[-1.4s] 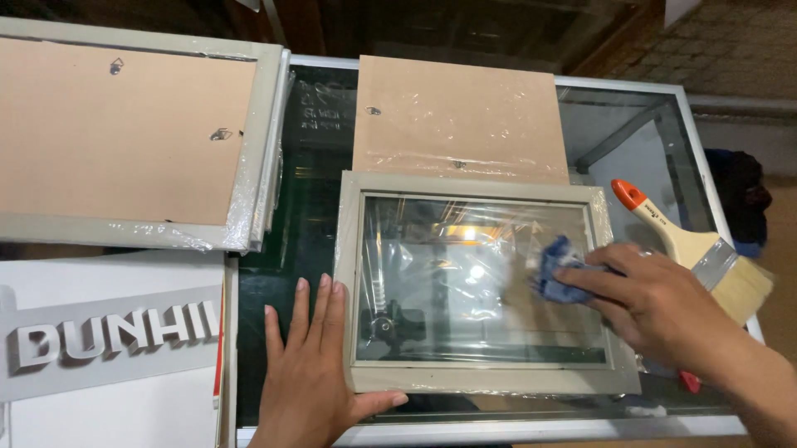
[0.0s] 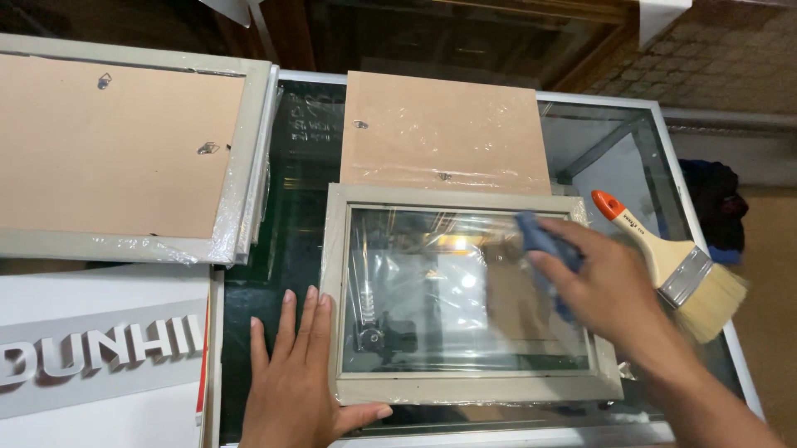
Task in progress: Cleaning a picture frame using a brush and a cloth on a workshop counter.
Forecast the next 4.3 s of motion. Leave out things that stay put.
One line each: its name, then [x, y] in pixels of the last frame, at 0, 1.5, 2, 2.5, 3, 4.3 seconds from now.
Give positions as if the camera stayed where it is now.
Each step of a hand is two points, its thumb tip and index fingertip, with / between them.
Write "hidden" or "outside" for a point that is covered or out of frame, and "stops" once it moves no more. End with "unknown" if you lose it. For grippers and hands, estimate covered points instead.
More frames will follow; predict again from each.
blue denim cloth: [550, 255] [358, 344] [402, 366] [390, 282] [363, 218] [497, 218]
left hand: [392, 410]/[324, 298] [394, 406]/[320, 298] [375, 390]/[378, 286] [375, 287]/[387, 264] [367, 234]/[346, 220] [498, 240]/[481, 228]
right hand: [537, 259]/[540, 221] [369, 387]/[363, 371] [423, 375]/[405, 338] [471, 302]/[480, 276] [558, 210]/[568, 191] [558, 217]/[563, 194]

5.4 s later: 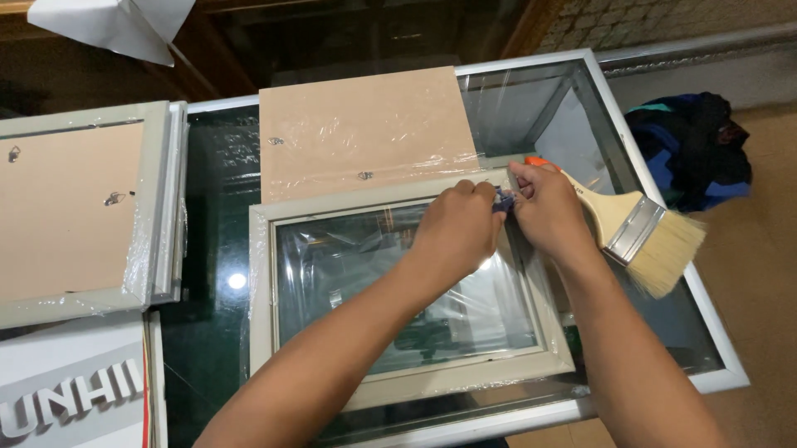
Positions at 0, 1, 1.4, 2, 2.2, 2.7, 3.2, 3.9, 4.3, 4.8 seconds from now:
blue denim cloth: [501, 202] [476, 349] [320, 348] [383, 340] [405, 335] [387, 375] [465, 276] [453, 235] [327, 303] [299, 252]
left hand: [495, 216]/[484, 203] [453, 348]/[468, 339] [268, 353]/[317, 350] [356, 312]/[392, 302] [347, 323]/[326, 304] [372, 365]/[394, 329] [365, 397]/[271, 294] [366, 417]/[254, 338] [361, 423]/[253, 340] [369, 421]/[252, 342]
right hand: [512, 197]/[513, 168] [514, 195]/[518, 162] [519, 193]/[523, 161] [403, 355]/[398, 309] [407, 352]/[413, 301] [394, 399]/[400, 368] [462, 293]/[474, 259] [454, 259]/[455, 221] [356, 329]/[327, 300] [323, 276]/[304, 242]

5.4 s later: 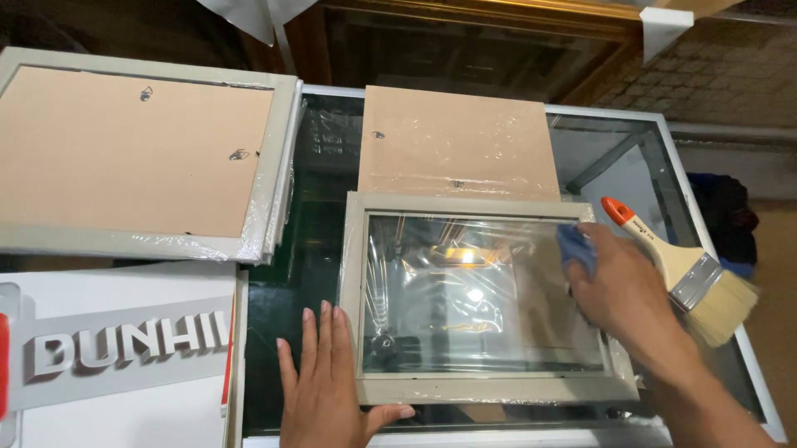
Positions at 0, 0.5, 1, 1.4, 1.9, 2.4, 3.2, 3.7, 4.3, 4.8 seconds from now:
blue denim cloth: [575, 250] [418, 230] [378, 351] [610, 302] [383, 314] [542, 281] [470, 258] [584, 268] [574, 254] [399, 227]
right hand: [577, 263]/[584, 227] [427, 250]/[420, 226] [402, 397]/[376, 372] [606, 316]/[612, 273] [373, 325]/[391, 296] [539, 306]/[543, 281] [472, 279]/[471, 254] [587, 261]/[587, 241] [574, 242]/[578, 222] [408, 245]/[393, 218]

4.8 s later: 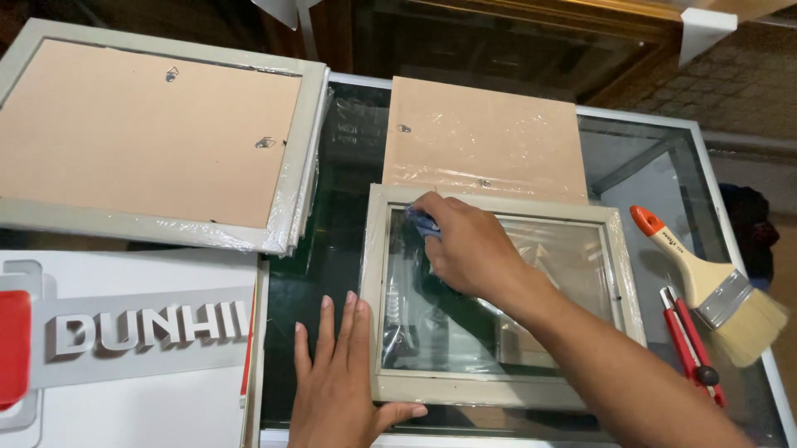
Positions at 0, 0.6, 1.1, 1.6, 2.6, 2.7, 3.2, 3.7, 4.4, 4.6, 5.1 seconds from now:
blue denim cloth: [423, 221] [396, 323] [421, 196] [580, 240] [515, 346] [506, 344] [499, 310] [507, 325] [503, 305] [499, 285] [494, 309]
left hand: [429, 409]/[361, 303] [424, 402]/[357, 300] [426, 400]/[367, 302] [425, 401]/[364, 300] [474, 372]/[432, 284] [505, 368]/[498, 320] [489, 324]/[469, 291] [488, 318]/[486, 294] [456, 304]/[439, 278] [497, 326]/[468, 259] [507, 324]/[501, 261]
right hand: [433, 241]/[417, 212] [413, 395]/[406, 351] [407, 235]/[401, 226] [576, 252]/[572, 249] [543, 330]/[538, 305] [532, 330]/[530, 306] [585, 341]/[513, 299] [521, 326]/[507, 284] [555, 299]/[558, 290] [527, 310]/[527, 301] [482, 305]/[508, 291]

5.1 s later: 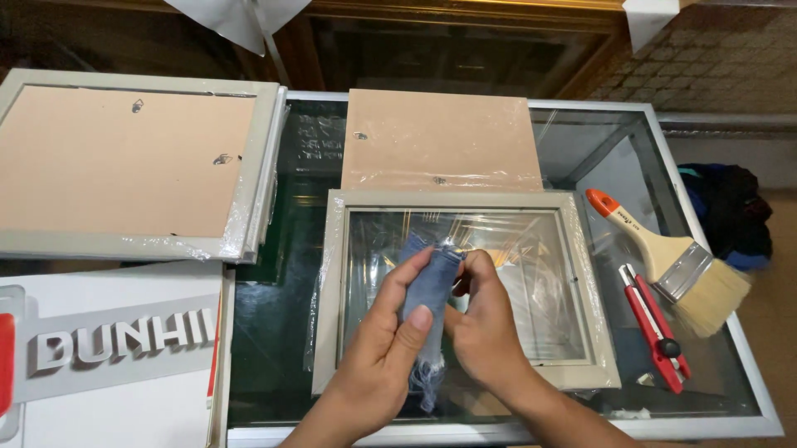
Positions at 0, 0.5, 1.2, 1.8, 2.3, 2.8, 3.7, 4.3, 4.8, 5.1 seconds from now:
blue denim cloth: [430, 299] [358, 241] [492, 220] [563, 233] [585, 335] [429, 349] [467, 319] [507, 275] [472, 274] [500, 237]
left hand: [425, 307]/[430, 253] [353, 253]/[357, 222] [502, 244]/[502, 222] [550, 264]/[564, 255] [539, 321]/[582, 318] [402, 327]/[429, 341] [449, 325]/[436, 276] [400, 401]/[326, 302] [399, 403]/[324, 306] [407, 408]/[330, 307]
right hand: [427, 298]/[450, 283] [579, 216]/[592, 230] [568, 229]/[574, 219] [569, 225]/[574, 214] [572, 223]/[582, 207] [572, 223]/[584, 207] [487, 337]/[458, 299] [502, 294]/[517, 259] [477, 273]/[476, 240] [488, 256]/[503, 250]

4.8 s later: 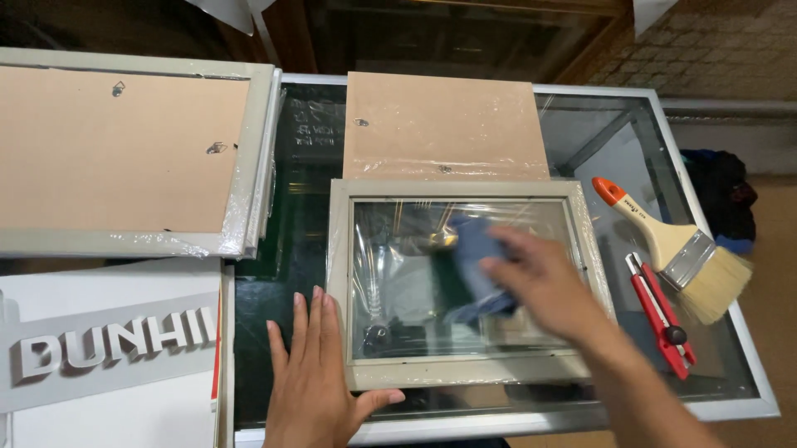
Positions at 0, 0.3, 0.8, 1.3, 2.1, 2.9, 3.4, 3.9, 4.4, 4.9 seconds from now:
blue denim cloth: [479, 265] [506, 227] [511, 232] [362, 202] [374, 185] [394, 203] [525, 210] [435, 297] [436, 277] [512, 227]
right hand: [486, 264]/[482, 230] [494, 246]/[508, 240] [509, 236]/[514, 209] [369, 229]/[359, 210] [377, 222]/[369, 214] [379, 244]/[372, 229] [521, 229]/[506, 216] [442, 335]/[429, 300] [431, 312]/[433, 278] [503, 254]/[506, 238]

